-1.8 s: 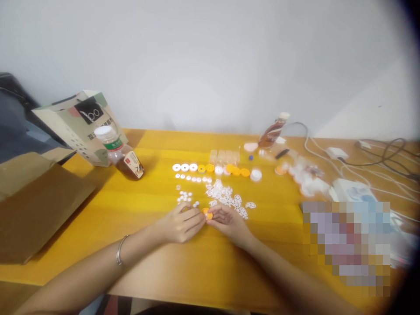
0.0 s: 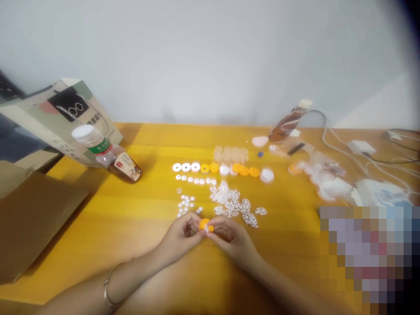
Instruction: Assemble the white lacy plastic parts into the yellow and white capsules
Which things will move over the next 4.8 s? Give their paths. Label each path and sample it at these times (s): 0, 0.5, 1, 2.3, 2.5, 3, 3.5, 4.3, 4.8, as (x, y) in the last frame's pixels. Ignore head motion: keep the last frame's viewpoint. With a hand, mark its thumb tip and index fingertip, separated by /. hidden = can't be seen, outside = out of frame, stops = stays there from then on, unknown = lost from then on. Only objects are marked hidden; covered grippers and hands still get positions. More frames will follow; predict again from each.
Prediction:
yellow round capsule base: (206, 225) (211, 218) (211, 219) (210, 228) (210, 227) (211, 228) (211, 228) (213, 219) (214, 219)
white round capsule cap: (224, 170) (224, 170) (224, 170) (224, 170) (224, 170) (224, 170) (224, 170) (226, 169) (215, 176)
small white plastic gear: (180, 214) (180, 214) (183, 214) hidden hidden hidden hidden (215, 219) (216, 219)
left hand: (206, 230)/(203, 228) (179, 217)/(177, 214) (183, 212)/(184, 214) (197, 228)/(206, 226) (197, 230)/(207, 226) (196, 230)/(208, 226) (197, 230)/(208, 226) (224, 176)/(224, 176) (213, 180)/(213, 181)
right hand: (209, 234)/(209, 228) (213, 226)/(214, 219) (212, 227)/(210, 214) (210, 236)/(206, 221) (211, 235)/(208, 220) (213, 236)/(212, 230) (212, 236)/(213, 230) (214, 228)/(211, 211) (215, 230)/(212, 212)

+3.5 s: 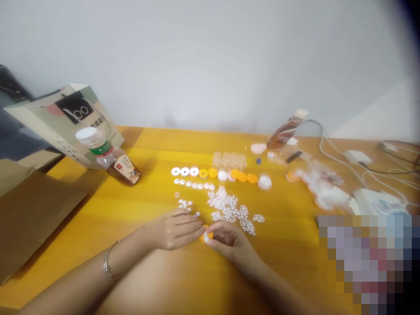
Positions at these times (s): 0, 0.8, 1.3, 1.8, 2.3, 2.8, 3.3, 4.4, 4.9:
yellow round capsule base: (207, 234) (209, 224) (210, 224) (213, 217) (214, 222) (215, 227) (215, 230) (211, 232) hidden
white round capsule cap: (222, 176) (225, 176) (214, 183) (199, 210) (208, 223) (209, 229) (208, 231) (204, 233) (205, 243)
small white plastic gear: hidden (211, 224) (212, 224) (215, 215) hidden hidden hidden hidden hidden
left hand: (193, 235)/(205, 232) (222, 182)/(222, 182) (211, 185)/(210, 185) (196, 210)/(200, 196) (205, 230)/(213, 215) (205, 234)/(214, 220) (204, 237)/(214, 222) (203, 243)/(211, 225) (203, 246)/(211, 236)
right hand: (208, 242)/(209, 235) (210, 234)/(208, 216) (211, 235)/(209, 218) (213, 226)/(213, 210) (211, 232)/(209, 215) (211, 235)/(210, 222) (211, 238)/(208, 224) (210, 239)/(209, 227) (256, 201)/(268, 214)

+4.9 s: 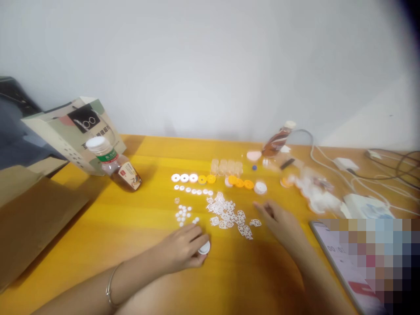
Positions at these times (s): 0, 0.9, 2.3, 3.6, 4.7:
white round capsule cap: (204, 247) (211, 255) stops
white lacy plastic part: (255, 223) hidden (224, 211) (216, 217) (214, 223)
left hand: (202, 251)/(210, 240) (209, 261)/(215, 248) (209, 222)/(211, 223) (213, 217)/(211, 220) (213, 218)/(213, 220)
right hand: (252, 205)/(264, 218) (239, 210)/(241, 206) (226, 215)/(224, 204) (216, 226)/(216, 217) (216, 226)/(217, 228)

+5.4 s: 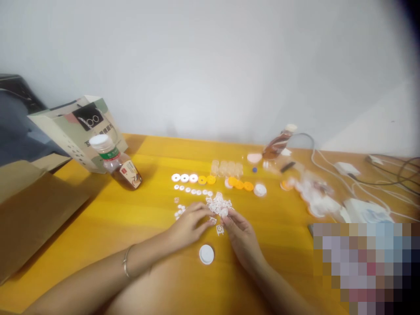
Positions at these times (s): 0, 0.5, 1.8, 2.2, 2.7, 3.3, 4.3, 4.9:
white round capsule cap: (207, 255) (207, 255) (207, 255) (207, 255) (207, 255) (207, 255) (212, 235) (214, 236)
white lacy plastic part: (224, 213) hidden (213, 216) (213, 216) (213, 215) (212, 218) (212, 228) (214, 226)
left hand: (212, 221)/(217, 216) (210, 222)/(209, 224) (212, 218)/(215, 213) (212, 219)/(215, 212) (214, 220)/(214, 213) (213, 220)/(212, 213) (212, 231)/(218, 228) (212, 237)/(216, 239)
right hand: (225, 218)/(226, 209) (222, 217)/(224, 215) (216, 222)/(216, 221) (215, 223)/(217, 222) (217, 222)/(219, 222) (215, 222)/(217, 224) (209, 238)/(212, 231) (209, 238)/(212, 232)

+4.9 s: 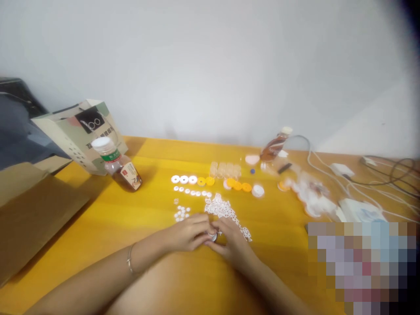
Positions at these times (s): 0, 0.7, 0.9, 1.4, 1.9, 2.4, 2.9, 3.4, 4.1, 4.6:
white round capsule cap: (213, 235) (215, 228) (215, 226) (216, 225) (215, 226) (215, 227) (214, 229) (215, 230) (213, 235) (214, 234)
clear plastic capsule cover: (214, 171) (214, 171) (214, 171) (214, 171) (205, 209) (211, 220) (211, 223) stops
left hand: (211, 236)/(215, 239) (212, 197)/(214, 189) (215, 175)/(213, 171) (215, 173)/(211, 168) (202, 213)/(203, 203) (209, 224)/(211, 213) (209, 226)/(215, 215) (210, 226)/(213, 216) (211, 225)/(216, 218) (211, 224)/(218, 213)
right hand: (208, 238)/(211, 232) (211, 233)/(212, 221) (212, 231)/(213, 219) (213, 231)/(213, 217) (211, 232)/(209, 219) (210, 234)/(208, 220) (209, 236)/(205, 226) (210, 236)/(207, 229) (211, 237)/(212, 243) (214, 233)/(213, 242)

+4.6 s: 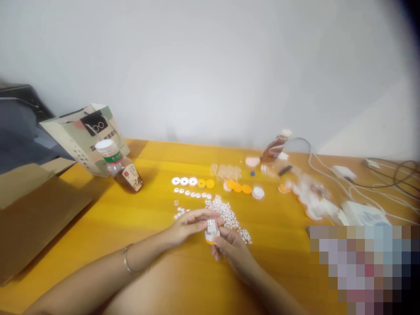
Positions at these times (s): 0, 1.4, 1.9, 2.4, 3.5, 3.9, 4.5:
yellow round capsule base: (213, 241) hidden hidden hidden (214, 240) (217, 233) (221, 224)
white round capsule cap: (213, 235) (212, 235) (212, 234) (212, 236) (214, 234) (214, 229) (225, 223)
white lacy plastic part: (212, 227) (212, 226) (212, 226) hidden (212, 225) (213, 221) (233, 222)
clear plastic capsule cover: (212, 225) (212, 223) (212, 223) (211, 226) (212, 223) (212, 220) (234, 224)
left hand: (209, 225)/(217, 214) (207, 224)/(213, 210) (208, 224)/(213, 209) (211, 230)/(214, 223) (217, 236)/(219, 235) (219, 236)/(216, 233) (219, 259)/(221, 218)
right hand: (212, 234)/(212, 244) (210, 236)/(210, 242) (210, 236)/(210, 242) (209, 240)/(210, 244) (221, 231)/(210, 237) (213, 234)/(207, 232) (223, 222)/(225, 216)

